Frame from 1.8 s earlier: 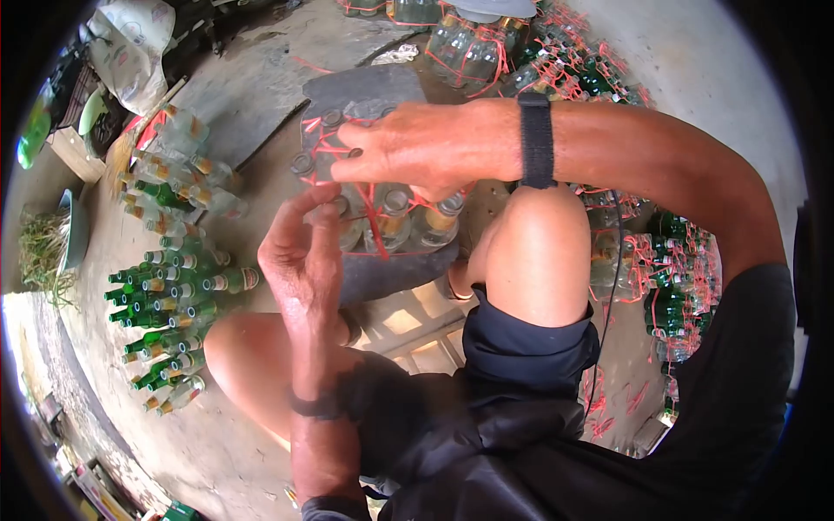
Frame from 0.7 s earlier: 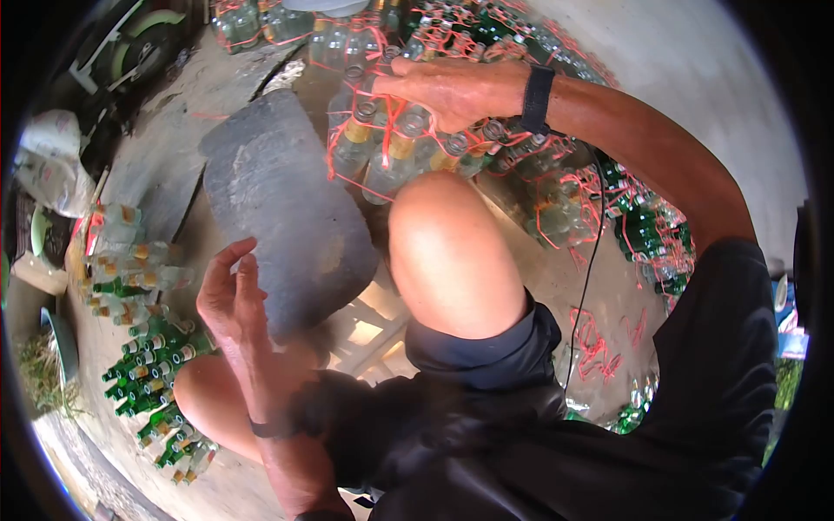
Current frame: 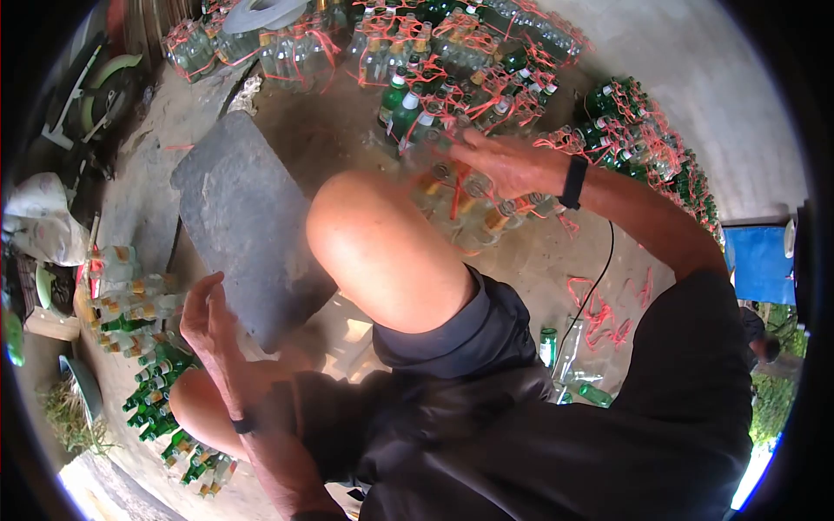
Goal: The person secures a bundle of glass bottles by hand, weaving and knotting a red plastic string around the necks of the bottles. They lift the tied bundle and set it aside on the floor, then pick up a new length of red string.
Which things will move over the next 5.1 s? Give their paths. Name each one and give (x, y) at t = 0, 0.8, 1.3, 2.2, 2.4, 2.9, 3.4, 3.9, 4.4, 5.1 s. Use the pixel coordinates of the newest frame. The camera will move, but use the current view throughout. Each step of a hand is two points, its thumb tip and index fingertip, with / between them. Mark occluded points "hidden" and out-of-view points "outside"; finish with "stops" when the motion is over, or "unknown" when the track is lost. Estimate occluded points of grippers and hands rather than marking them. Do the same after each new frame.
tied bundle of clear glass bottles: (472, 199) (501, 208) (489, 201) (493, 196) stops
left hand: (215, 285)/(218, 275) (298, 342)/(235, 286) (219, 294)/(222, 285) (218, 296)/(221, 291) (221, 297)/(225, 294) (212, 299)/(213, 292) (214, 302)/(214, 297) (203, 316)/(203, 308) (207, 324)/(209, 316) (210, 325)/(211, 318)
right hand: (493, 193)/(451, 155) (529, 205)/(502, 163) (514, 197)/(497, 154) (528, 199)/(525, 176) (561, 240)/(560, 227) (562, 314)/(561, 299) (564, 307)/(562, 292) (560, 304)/(559, 292) (557, 303)/(557, 291) (539, 299)/(543, 293)

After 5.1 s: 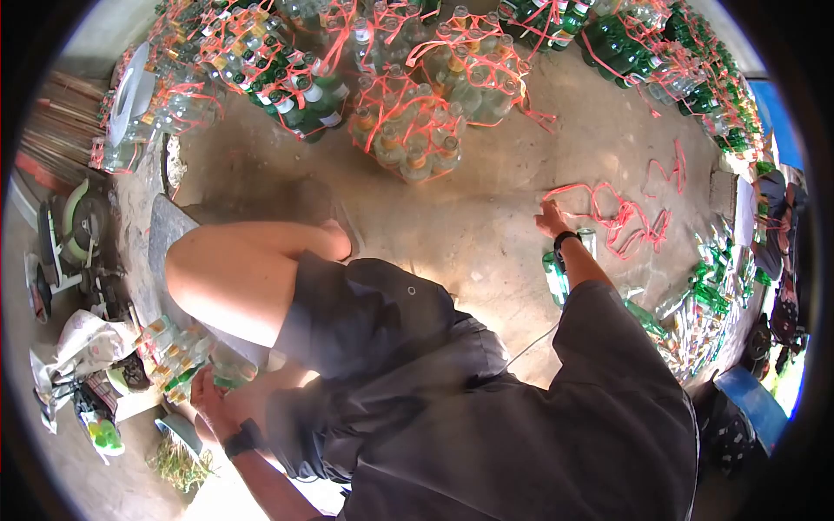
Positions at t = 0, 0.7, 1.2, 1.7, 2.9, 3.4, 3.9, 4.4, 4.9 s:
length of red plastic string: (619, 214) (600, 243) (585, 236) (557, 233) (380, 235) (359, 199) (338, 192) (319, 177) (336, 207)
left hand: (206, 371)/(205, 365) (200, 370)/(201, 362) (186, 391)/(184, 373) (318, 353)/(310, 326) (151, 351)/(157, 335) (140, 339)/(144, 340) (127, 354)/(129, 348) (110, 386)/(117, 382) (110, 417)/(129, 435)
right hand: (535, 217)/(540, 206) (467, 209)/(470, 202) (454, 237)/(451, 226) (322, 369)/(301, 375) (526, 188)/(521, 187) (527, 175)/(513, 186) (497, 158)/(479, 166) (493, 128)/(472, 132) (531, 125)/(522, 127)

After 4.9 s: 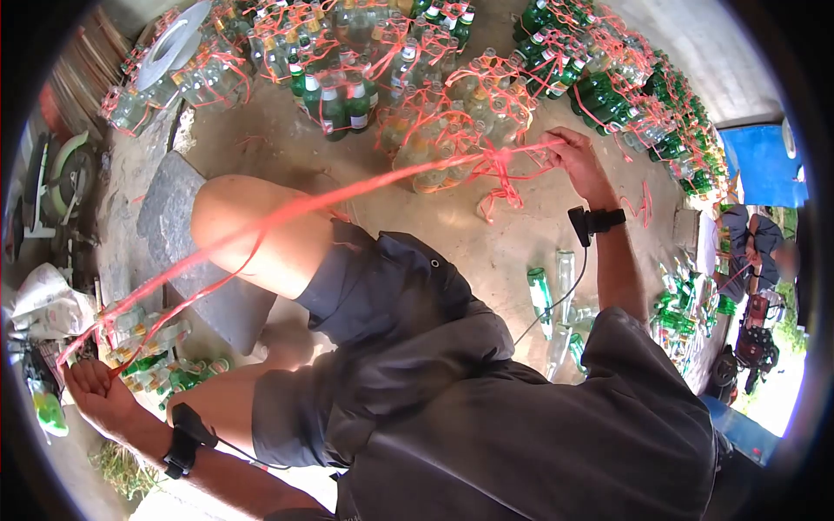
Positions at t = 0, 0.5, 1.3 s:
length of red plastic string: (371, 185) (388, 193) (408, 189)
left hand: (64, 360)/(83, 389) (73, 383)/(88, 401) (289, 178)/(293, 145)
right hand: (546, 138)/(538, 140) (545, 134)/(534, 136) (439, 167)/(438, 177)

